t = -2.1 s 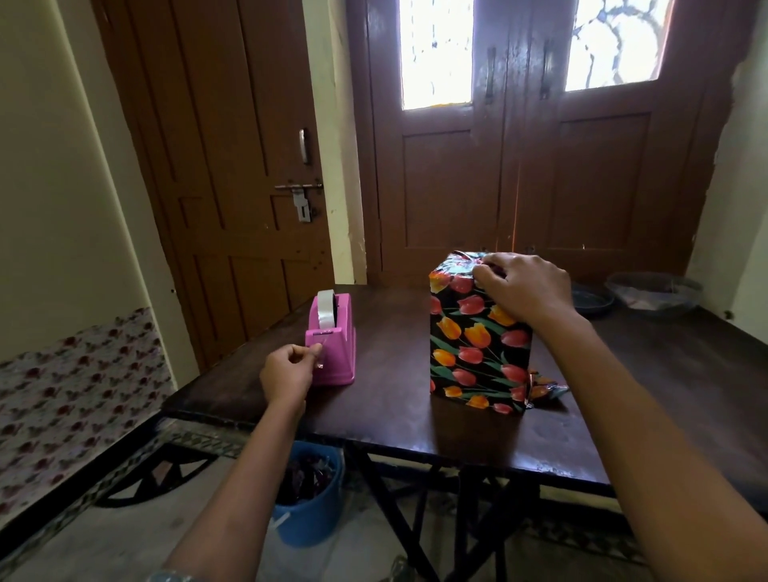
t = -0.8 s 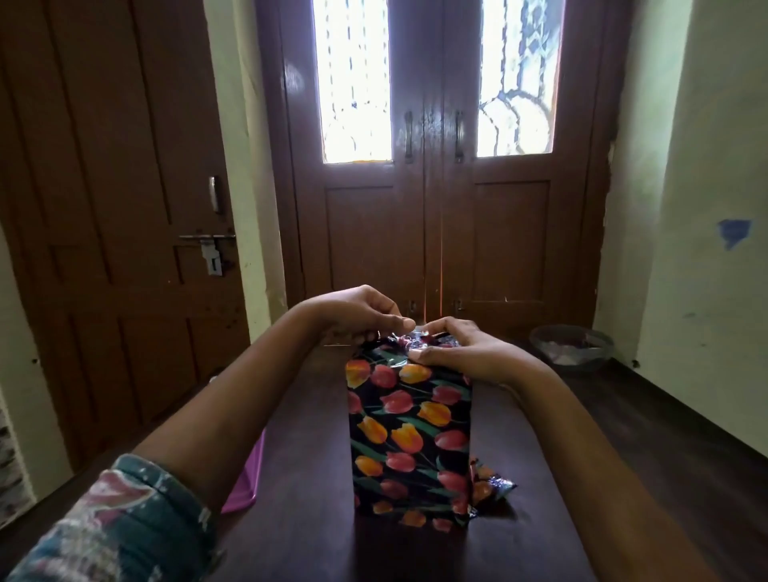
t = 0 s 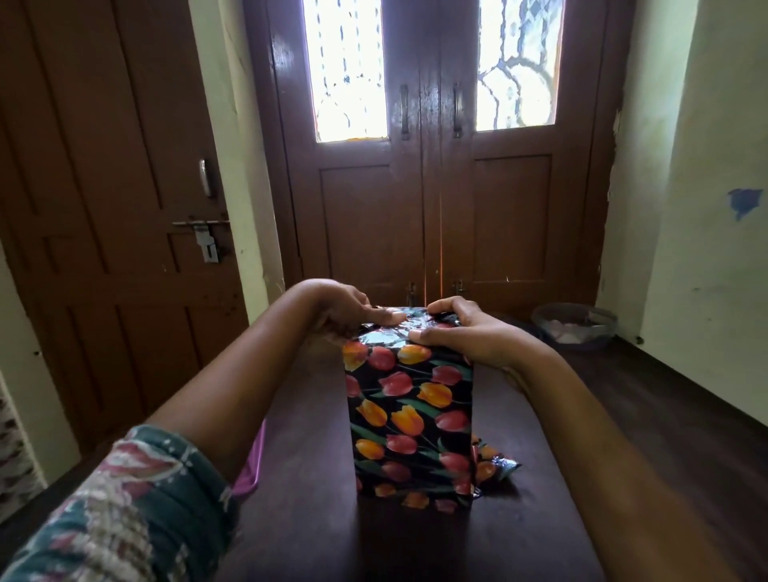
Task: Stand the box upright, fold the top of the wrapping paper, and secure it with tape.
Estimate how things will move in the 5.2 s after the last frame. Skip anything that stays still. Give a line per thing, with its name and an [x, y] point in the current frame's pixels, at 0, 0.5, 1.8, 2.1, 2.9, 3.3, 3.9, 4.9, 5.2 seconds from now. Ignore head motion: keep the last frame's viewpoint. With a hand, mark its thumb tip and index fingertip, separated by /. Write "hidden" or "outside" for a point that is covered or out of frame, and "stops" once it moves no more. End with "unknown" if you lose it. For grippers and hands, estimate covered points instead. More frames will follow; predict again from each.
box wrapped in black tulip-print paper: [410, 414] [410, 413] [420, 319] [412, 363] [413, 402] [414, 402] [418, 402] [416, 388] [416, 387]
left hand: [398, 316]/[368, 330] [392, 325]/[375, 315] [350, 258]/[374, 296] [383, 376]/[364, 346] [349, 364]/[354, 332] [409, 311]/[422, 310] [408, 306]/[415, 307] [391, 280]/[389, 282] [379, 268]/[384, 272]
right hand: [406, 331]/[420, 309] [418, 308]/[431, 308] [461, 246]/[466, 260] [445, 378]/[461, 334] [481, 345]/[511, 311] [426, 334]/[436, 315] [433, 340]/[447, 296] [400, 332]/[416, 312] [406, 307]/[422, 301]

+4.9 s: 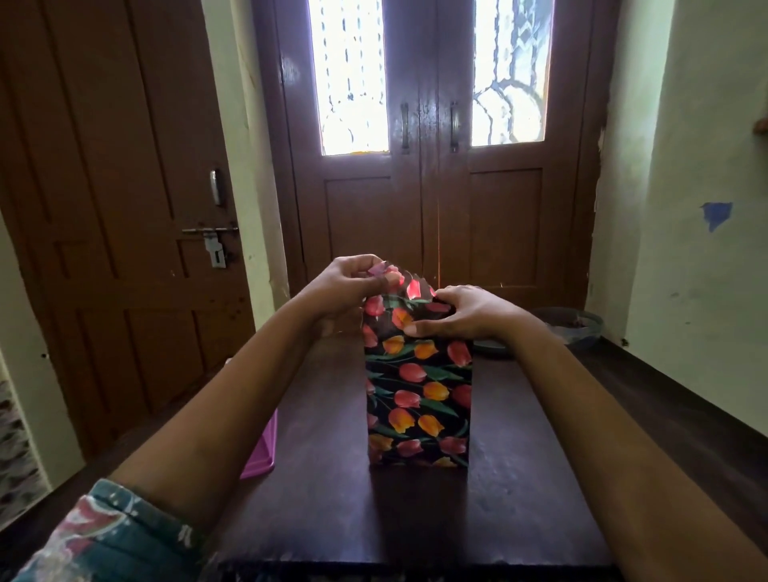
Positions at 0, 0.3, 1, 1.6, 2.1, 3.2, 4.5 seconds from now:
box wrapped in black tulip-print paper: [418, 377] [418, 374] [424, 364] [415, 372] [423, 372] [396, 366] [403, 367]
left hand: [396, 281]/[394, 283] [387, 270]/[390, 274] [360, 277]/[379, 304] [381, 311]/[377, 302] [389, 302]/[407, 285] [363, 249]/[366, 247] [369, 342]/[360, 280]
right hand: [404, 327]/[417, 310] [410, 304]/[423, 300] [433, 244]/[426, 247] [404, 365]/[474, 292] [420, 362]/[450, 300] [434, 303]/[473, 255] [410, 296]/[420, 255]

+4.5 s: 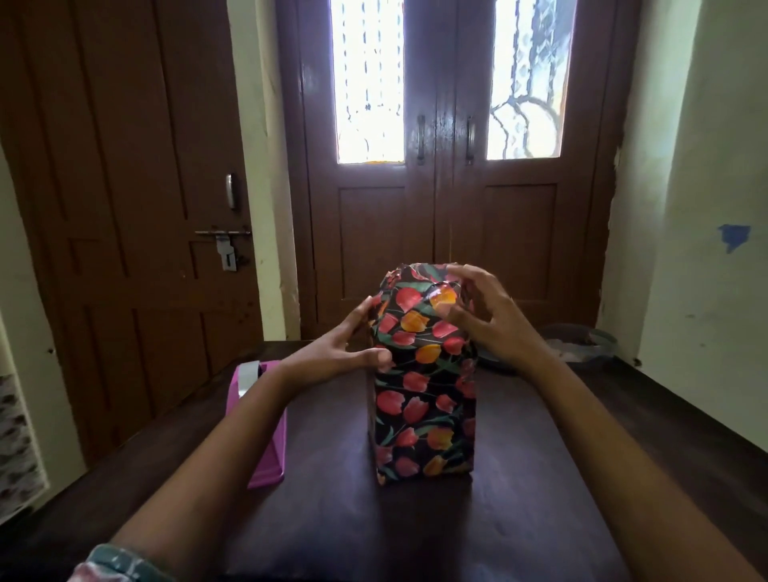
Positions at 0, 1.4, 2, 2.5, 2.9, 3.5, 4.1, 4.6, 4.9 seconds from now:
box wrapped in black tulip-print paper: [422, 382] [444, 411] [446, 396] [459, 405] [464, 394] [467, 393] [469, 398] stops
left hand: [392, 356]/[379, 291] [408, 401]/[403, 304] [408, 394]/[396, 296] [425, 393]/[422, 304] [409, 334]/[411, 299] [436, 337]/[459, 323] [444, 330]/[465, 317] [441, 339]/[465, 324] [440, 339]/[462, 323]
right hand: [434, 310]/[442, 269] [394, 273]/[410, 291] [468, 297]/[480, 297] [547, 344]/[554, 303] [474, 375]/[473, 324] [482, 366]/[465, 331] [483, 311]/[516, 327] [443, 261]/[435, 238] [444, 273]/[437, 276]

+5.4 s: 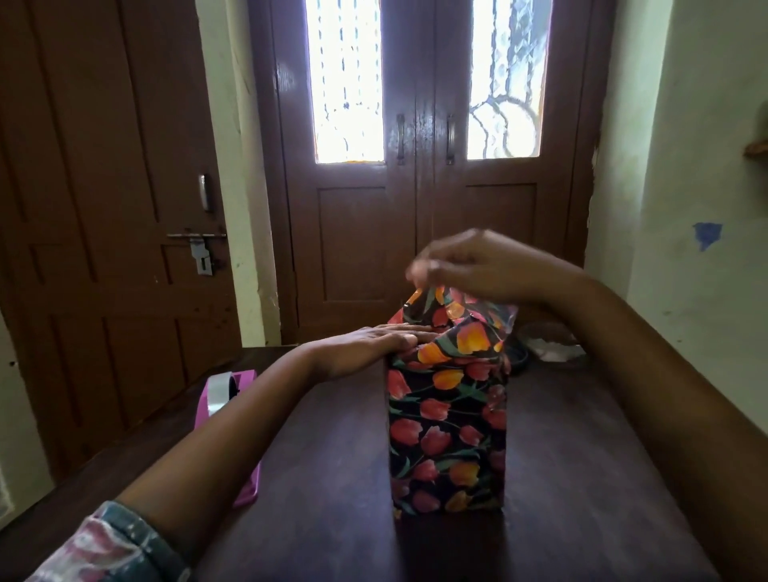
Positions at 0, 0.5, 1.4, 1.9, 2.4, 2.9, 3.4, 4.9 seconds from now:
left hand: [414, 334]/[438, 328] [438, 341]/[450, 326] [396, 307]/[385, 298] [186, 411]/[167, 432] [217, 397]/[209, 422] [207, 389]/[212, 402] [205, 446]/[203, 458] [473, 336]/[452, 341]
right hand: [411, 266]/[414, 285] [448, 314]/[447, 317] [449, 358]/[452, 309] [448, 362]/[459, 300] [449, 361]/[459, 305] [447, 359]/[455, 313] [447, 361]/[451, 323] [446, 355]/[482, 289]

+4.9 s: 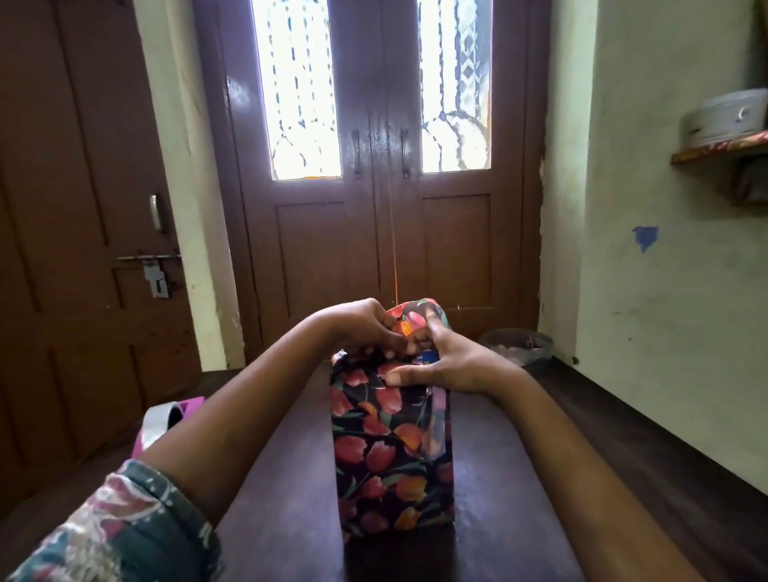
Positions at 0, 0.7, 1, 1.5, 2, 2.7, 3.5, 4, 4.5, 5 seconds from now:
left hand: [418, 349]/[397, 355] [381, 341]/[351, 338] [394, 327]/[373, 328] [370, 344]/[388, 344] [371, 344]/[380, 344] [379, 348]/[389, 319] [365, 340]/[379, 333] [384, 342]/[397, 337] [361, 318]/[391, 274] [367, 341]/[375, 340]
right hand: [386, 371]/[427, 301] [386, 371]/[426, 303] [387, 371]/[424, 302] [387, 427]/[378, 340] [402, 346]/[388, 335] [382, 297]/[375, 294] [400, 228]/[391, 236] [425, 343]/[413, 334] [411, 332]/[380, 339] [401, 330]/[380, 348]

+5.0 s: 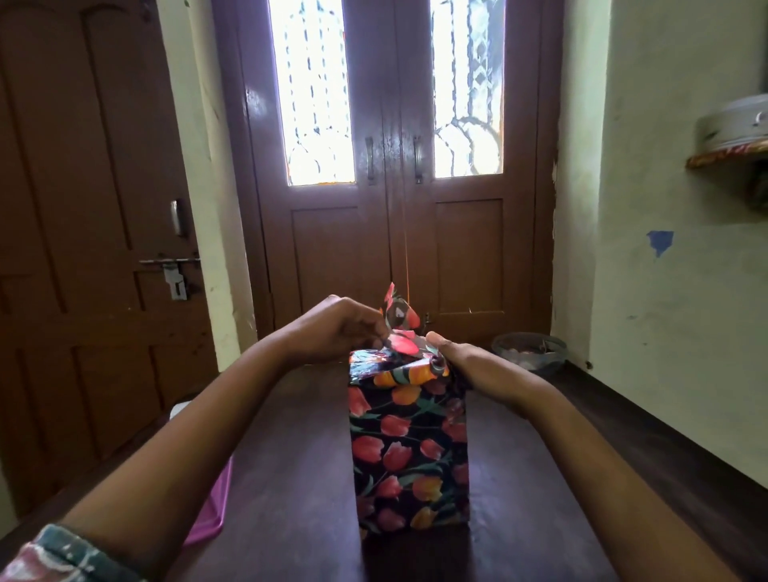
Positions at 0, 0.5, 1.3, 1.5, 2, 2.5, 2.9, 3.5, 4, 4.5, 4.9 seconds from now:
box wrapped in black tulip-print paper: [409, 434] [407, 437] [390, 442] stops
piece of clear tape: hidden hidden hidden hidden hidden hidden hidden hidden [175, 479] [170, 478] [362, 322]
left hand: [385, 342]/[393, 342] [380, 336]/[383, 343] [375, 357]/[386, 345] [370, 359]/[382, 342] [358, 338]/[363, 329] [174, 415]/[164, 427] [184, 439]/[171, 459] [178, 427]/[187, 436] [176, 489]/[187, 491] [173, 476]/[173, 497] [358, 324]/[349, 345]
right hand: [419, 332]/[398, 349] [402, 351]/[394, 337] [379, 359]/[383, 345] [373, 363]/[380, 340] [366, 366]/[371, 355] [366, 370]/[374, 354] [368, 368]/[373, 353] [369, 362]/[371, 349] [371, 360]/[373, 347] [370, 365]/[373, 348] [367, 373]/[388, 326]

